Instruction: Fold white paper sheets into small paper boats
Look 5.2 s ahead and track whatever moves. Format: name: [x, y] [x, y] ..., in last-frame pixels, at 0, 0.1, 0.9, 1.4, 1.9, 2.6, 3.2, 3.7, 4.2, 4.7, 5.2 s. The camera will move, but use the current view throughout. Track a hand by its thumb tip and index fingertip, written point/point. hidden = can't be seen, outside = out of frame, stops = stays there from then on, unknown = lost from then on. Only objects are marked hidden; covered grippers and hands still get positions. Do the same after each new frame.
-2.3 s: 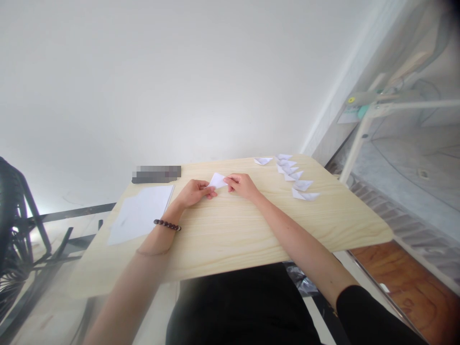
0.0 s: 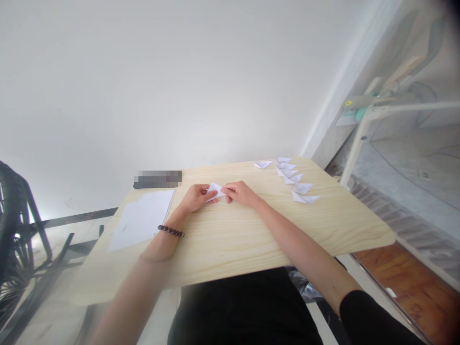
folded white paper: [216, 191] [216, 191] [219, 187] [218, 186] [219, 182] stops
left hand: [217, 193]/[218, 195] [218, 193]/[219, 196] [217, 193]/[218, 198] [216, 192]/[218, 197] [215, 190]/[213, 189] [211, 185]/[211, 190] [214, 190]/[213, 190] [214, 190]/[215, 194] [215, 192]/[216, 195] [215, 191]/[217, 192] [212, 186]/[216, 195]
right hand: [224, 191]/[227, 200] [224, 190]/[228, 200] [224, 189]/[231, 199] [226, 186]/[230, 197] [228, 183]/[231, 195] [228, 183]/[232, 194] [227, 184]/[232, 195] [228, 184]/[232, 195] [227, 183]/[232, 194] [229, 181]/[230, 193] [230, 180]/[230, 191]

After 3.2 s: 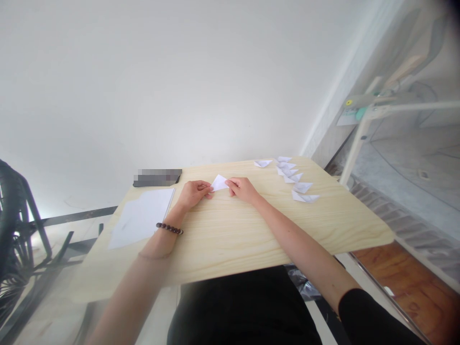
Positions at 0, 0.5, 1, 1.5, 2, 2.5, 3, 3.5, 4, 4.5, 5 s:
folded white paper: [219, 183] [219, 183] [219, 183] [219, 183] [220, 181] [218, 181] [216, 187] [216, 192] [218, 184] [219, 181] [216, 190]
left hand: [214, 188]/[213, 189] [214, 189]/[215, 192] [215, 191]/[216, 193] [215, 189]/[217, 190] [212, 185]/[216, 194] [215, 190]/[216, 196] [216, 192]/[216, 198] [217, 192]/[213, 199] [213, 184]/[216, 195] [216, 189]/[217, 196] [218, 193]/[216, 201]

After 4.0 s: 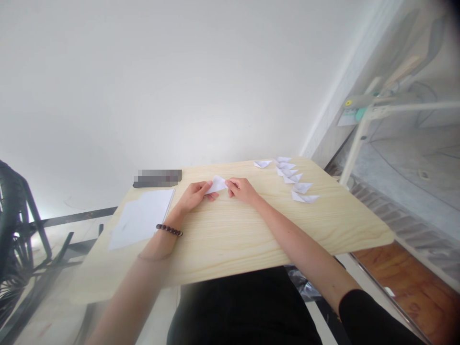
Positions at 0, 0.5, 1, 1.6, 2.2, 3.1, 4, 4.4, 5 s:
folded white paper: [218, 185] [218, 182] [215, 191] [215, 192] [214, 195] [216, 188] [224, 190] [218, 192] [217, 193]
left hand: [212, 185]/[216, 195] [215, 190]/[217, 196] [217, 193]/[216, 202] [217, 195]/[214, 196] [216, 191]/[210, 200] [212, 184]/[214, 186] [218, 190]/[220, 196] [215, 184]/[220, 194] [214, 185]/[216, 192]
right hand: [227, 183]/[231, 195] [228, 182]/[233, 192] [224, 188]/[230, 198] [224, 190]/[230, 198] [223, 190]/[229, 199] [223, 194]/[222, 195] [227, 192]/[230, 193] [219, 190]/[226, 195] [222, 190]/[222, 188]

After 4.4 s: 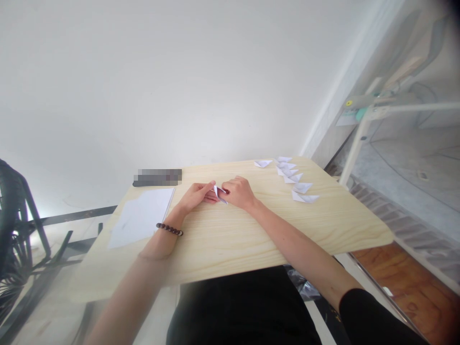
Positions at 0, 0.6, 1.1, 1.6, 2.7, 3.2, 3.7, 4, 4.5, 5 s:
left hand: [215, 183]/[220, 194] [214, 185]/[215, 192] [216, 187]/[220, 188] [216, 188]/[219, 188] [220, 195]/[221, 195] [215, 186]/[221, 190] [218, 192]/[220, 191] [220, 194]/[221, 195] [214, 183]/[218, 186] [213, 186]/[215, 188]
right hand: [219, 190]/[226, 195] [222, 189]/[222, 188] [222, 186]/[224, 190] [223, 187]/[223, 191] [223, 184]/[224, 189] [225, 182]/[225, 187] [223, 184]/[223, 186] [223, 185]/[224, 188] [224, 185]/[226, 190] [222, 189]/[224, 194]

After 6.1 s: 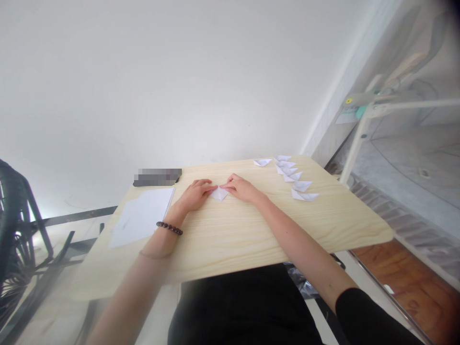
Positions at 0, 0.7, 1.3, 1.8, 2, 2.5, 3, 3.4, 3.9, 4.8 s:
left hand: [212, 192]/[218, 188] [219, 196]/[216, 191] stops

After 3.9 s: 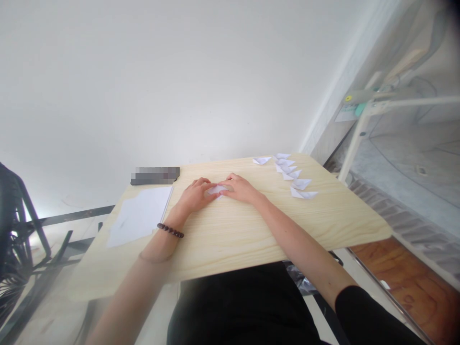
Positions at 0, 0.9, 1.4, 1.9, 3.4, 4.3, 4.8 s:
left hand: [219, 195]/[218, 187] [219, 197]/[218, 186] [217, 195]/[218, 188] [210, 190]/[216, 187] [219, 197]/[218, 186] stops

